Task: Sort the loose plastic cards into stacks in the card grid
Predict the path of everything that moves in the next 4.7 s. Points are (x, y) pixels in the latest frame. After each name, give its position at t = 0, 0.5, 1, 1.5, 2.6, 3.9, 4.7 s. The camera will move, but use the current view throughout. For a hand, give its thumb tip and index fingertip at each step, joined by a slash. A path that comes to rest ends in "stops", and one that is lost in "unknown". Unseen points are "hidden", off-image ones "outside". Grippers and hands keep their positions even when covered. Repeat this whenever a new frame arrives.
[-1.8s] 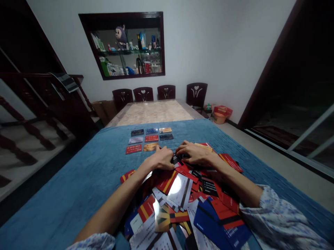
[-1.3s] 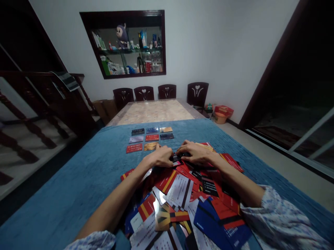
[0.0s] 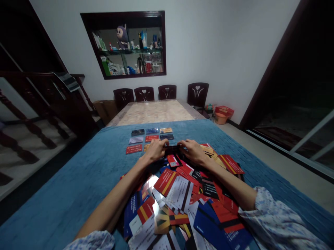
black card with white text: (173, 149) (172, 148) (173, 147) (173, 147) (161, 146) (142, 136) (138, 133)
left hand: (165, 149)/(168, 146) (162, 153)/(168, 146) (163, 152)/(168, 145) (164, 154)/(167, 145) (155, 153)/(157, 144) (136, 142)/(139, 136) (133, 138)/(135, 134)
right hand: (180, 148)/(177, 145) (180, 152)/(174, 144) (180, 151)/(174, 142) (179, 151)/(175, 141) (169, 151)/(165, 142) (147, 141)/(147, 135) (144, 136)/(143, 131)

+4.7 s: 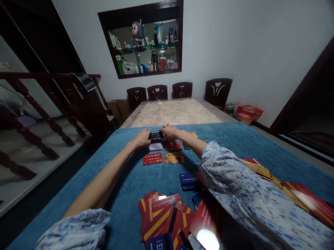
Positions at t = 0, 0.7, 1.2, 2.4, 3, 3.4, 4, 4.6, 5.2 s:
red card with gold lettering: (209, 182) (209, 182) (209, 182) (209, 182) (209, 182) (209, 182) (208, 181) (203, 184) (198, 178)
left hand: (149, 141)/(151, 137) (148, 140)/(152, 138) (148, 142)/(151, 139) (147, 142)/(151, 135) (154, 145)/(158, 139) (169, 156)/(173, 152) (191, 174)/(194, 178) (186, 178)/(193, 180) (181, 172)/(192, 172)
right hand: (162, 140)/(161, 134) (162, 139)/(161, 136) (163, 138)/(160, 135) (165, 136)/(161, 131) (184, 142)/(183, 145) (199, 156)/(196, 158) (215, 172)/(196, 172) (205, 174)/(195, 173) (202, 166)/(199, 169)

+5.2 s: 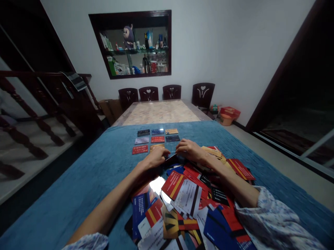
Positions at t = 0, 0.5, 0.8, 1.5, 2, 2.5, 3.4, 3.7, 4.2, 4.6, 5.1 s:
red card with gold lettering: (172, 160) (172, 155) (171, 155) (171, 154) (172, 150) (173, 149) stops
left hand: (161, 158)/(170, 158) (164, 153)/(168, 155) (161, 154)/(166, 154) (164, 155)/(167, 153) (166, 157)/(168, 149) (167, 155)/(170, 146) (168, 150)/(169, 148) stops
right hand: (176, 153)/(175, 155) (178, 151)/(175, 152) (179, 155)/(174, 149) (180, 156)/(174, 149) (182, 152)/(175, 146) (181, 152)/(177, 144) (181, 148)/(178, 144) (180, 148)/(178, 145) (181, 149)/(178, 146) (181, 149)/(178, 145) (181, 145)/(179, 143)

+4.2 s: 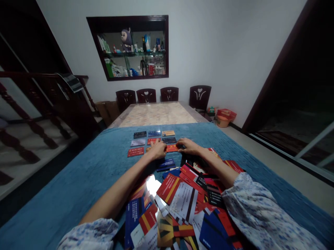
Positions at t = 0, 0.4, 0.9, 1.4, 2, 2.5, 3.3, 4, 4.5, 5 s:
left hand: (164, 152)/(166, 153) (164, 152)/(166, 153) (164, 154)/(167, 151) (159, 162)/(164, 158) (159, 172)/(161, 169) (158, 169)/(161, 169) (156, 160)/(163, 157) (156, 167)/(161, 157) stops
right hand: (178, 151)/(175, 148) (178, 151)/(176, 147) (178, 147)/(176, 145) (174, 157)/(171, 157) (171, 169)/(167, 164) (172, 168)/(167, 164) (173, 160)/(167, 154) (174, 161)/(167, 153) (173, 164)/(166, 153) (172, 164)/(167, 153)

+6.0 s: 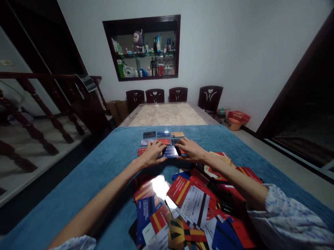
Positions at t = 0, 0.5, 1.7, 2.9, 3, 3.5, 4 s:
blue card with white text: (171, 151) (167, 141) (164, 133) stops
left hand: (166, 158)/(168, 149) (162, 148)/(164, 142) (159, 137)/(160, 134) (158, 137)/(159, 136) (158, 138)/(159, 136) (162, 135)/(163, 134) (164, 141)/(166, 142)
right hand: (177, 158)/(174, 149) (174, 148)/(171, 140) (169, 137)/(168, 133) (168, 137)/(167, 134) (168, 138)/(167, 133) (175, 133)/(174, 132) (188, 138)/(188, 140)

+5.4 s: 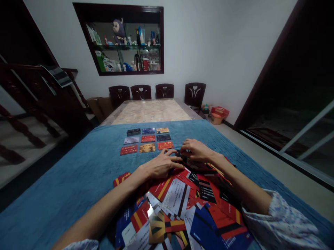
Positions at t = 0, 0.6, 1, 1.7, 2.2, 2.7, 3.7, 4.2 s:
red card with magnetic stripe: (184, 167) (182, 168) (172, 163) (172, 157) (171, 153) (172, 149) (168, 152) (168, 152)
left hand: (176, 171)/(185, 171) (172, 165)/(174, 169) (164, 159)/(165, 161) (160, 154)/(167, 156) (159, 154)/(164, 154) (162, 154)/(166, 153) (158, 156)/(164, 151) (159, 156)/(163, 151)
right hand: (183, 153)/(182, 156) (182, 155)/(180, 158) (175, 163)/(176, 163) (182, 158)/(177, 159) (182, 155)/(178, 157) (177, 148)/(175, 147) (176, 152)/(173, 149) (177, 155)/(171, 147)

